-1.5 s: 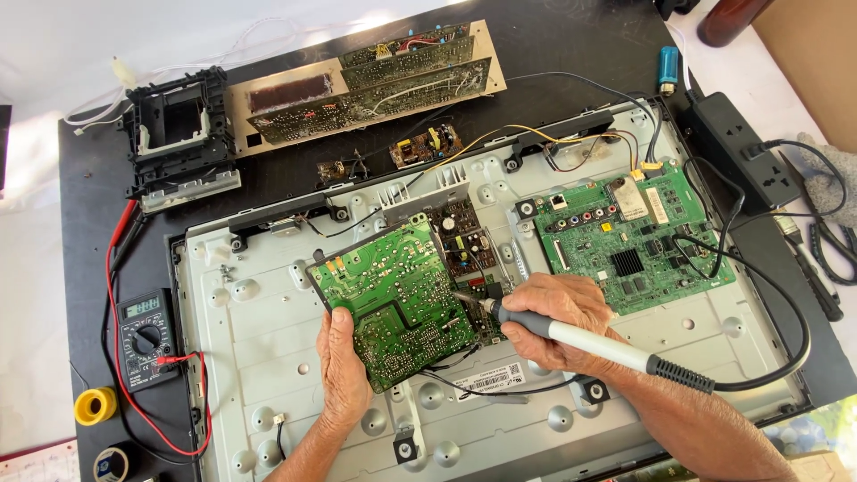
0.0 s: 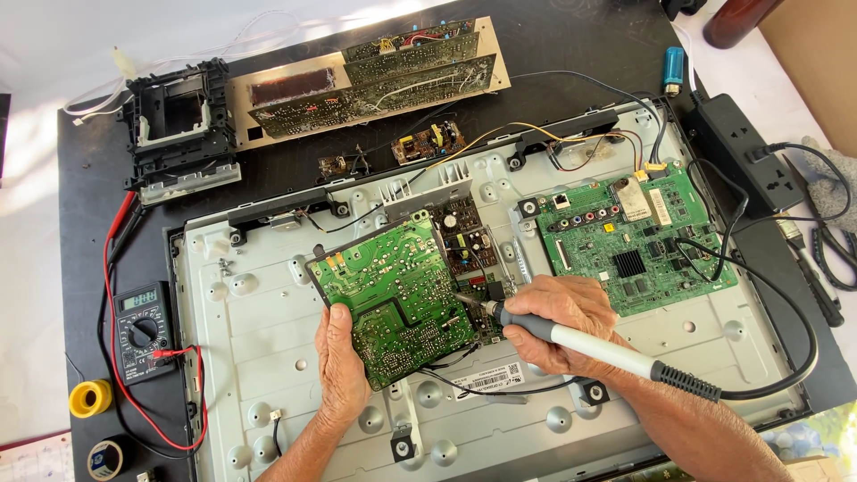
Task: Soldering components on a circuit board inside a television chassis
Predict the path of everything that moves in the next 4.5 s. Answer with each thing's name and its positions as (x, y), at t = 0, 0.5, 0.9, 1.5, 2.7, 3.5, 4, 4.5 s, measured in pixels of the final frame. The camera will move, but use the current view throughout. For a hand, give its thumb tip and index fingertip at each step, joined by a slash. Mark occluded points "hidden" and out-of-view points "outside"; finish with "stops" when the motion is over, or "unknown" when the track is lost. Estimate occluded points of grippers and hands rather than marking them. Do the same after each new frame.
white and grey soldering iron: (592, 347) (594, 347) (597, 347) (598, 346) (597, 346) (596, 336) (600, 328) (599, 317)
left hand: (337, 313)/(329, 305) (336, 312)/(336, 294) (340, 312)/(330, 306) (339, 312)/(334, 298) (339, 312)/(331, 304) (339, 310)/(332, 302) (335, 315)/(329, 301) (322, 310)/(349, 283)

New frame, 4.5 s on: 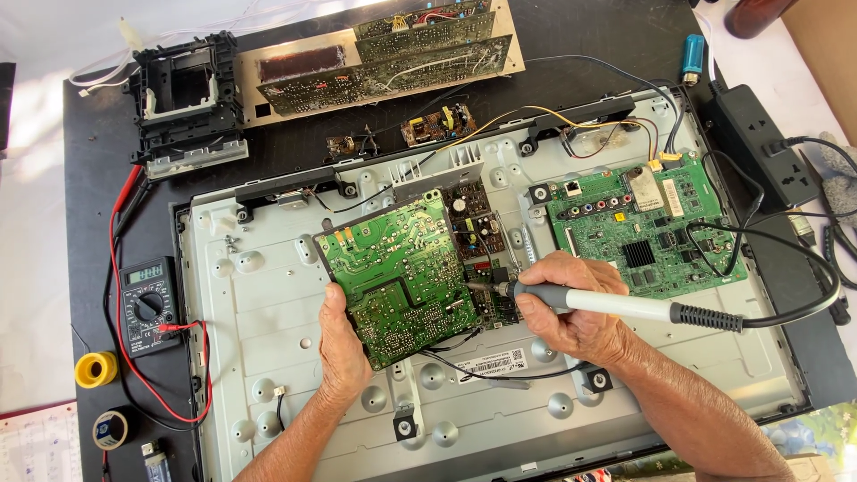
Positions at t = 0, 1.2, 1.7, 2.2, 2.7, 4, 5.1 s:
green circuit board with solder side showing: (399, 278) (396, 278) (401, 282) (395, 283) (411, 301) stops
white and grey soldering iron: (609, 304) (606, 310) (609, 311) (606, 304) (614, 324) (620, 306) (624, 301)
yellow solder wire spool: (96, 370) (96, 370) (96, 370) (96, 370) (96, 370) (90, 371) (393, 396)
left hand: (328, 290)/(355, 264) (339, 269)/(336, 268) (344, 289)/(364, 300) (350, 284)/(362, 291) (362, 296)/(377, 286) (112, 364)/(78, 343) (411, 406)/(410, 366)
right hand: (521, 295)/(527, 275) (519, 296)/(525, 282) (518, 296)/(527, 284) (514, 295)/(526, 278) (517, 315)/(524, 297) (530, 306)/(530, 289) (538, 314)/(535, 287)

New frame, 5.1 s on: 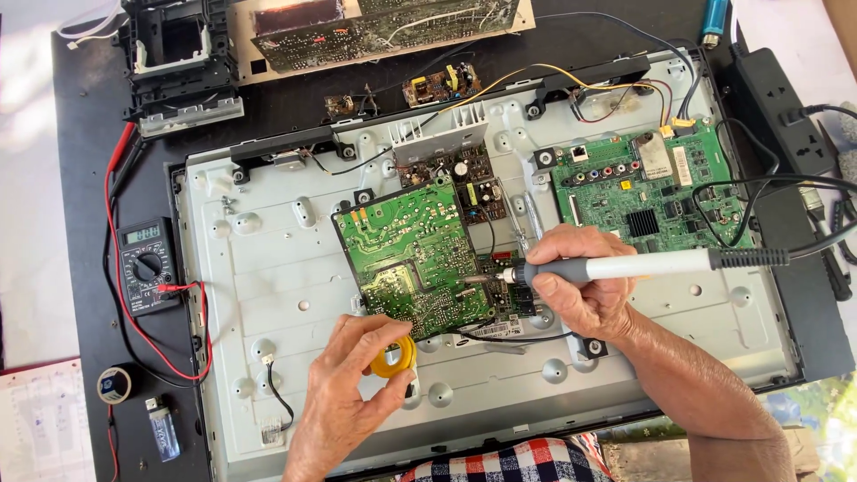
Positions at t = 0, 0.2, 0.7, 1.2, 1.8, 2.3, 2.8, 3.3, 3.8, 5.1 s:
white and grey soldering iron: (629, 266) (612, 276) (601, 277) (590, 277) (585, 278) stops
left hand: (410, 367)/(410, 328) (416, 368)/(408, 328) (407, 357)/(391, 323) stops
right hand: (541, 278)/(539, 252) (525, 282)/(522, 260) (516, 286)/(514, 268) (509, 288)/(509, 270) (507, 289)/(507, 269) stops

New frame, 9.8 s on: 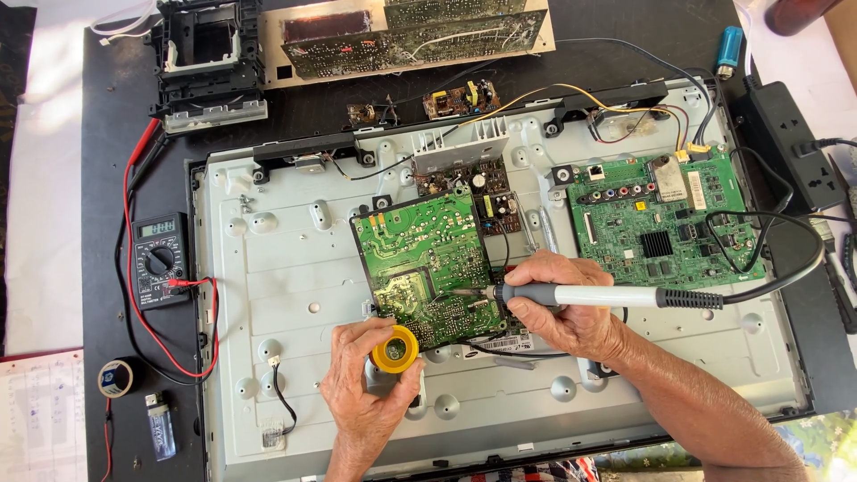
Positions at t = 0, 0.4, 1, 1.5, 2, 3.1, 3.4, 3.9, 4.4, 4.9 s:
yellow solder wire spool: (395, 349) (393, 349) (399, 351) (401, 335) stops
left hand: (418, 352)/(391, 335) (417, 354)/(387, 334) (424, 356)/(396, 333) (417, 339)/(407, 313) (420, 335)/(404, 312) (417, 338)/(401, 318) stops

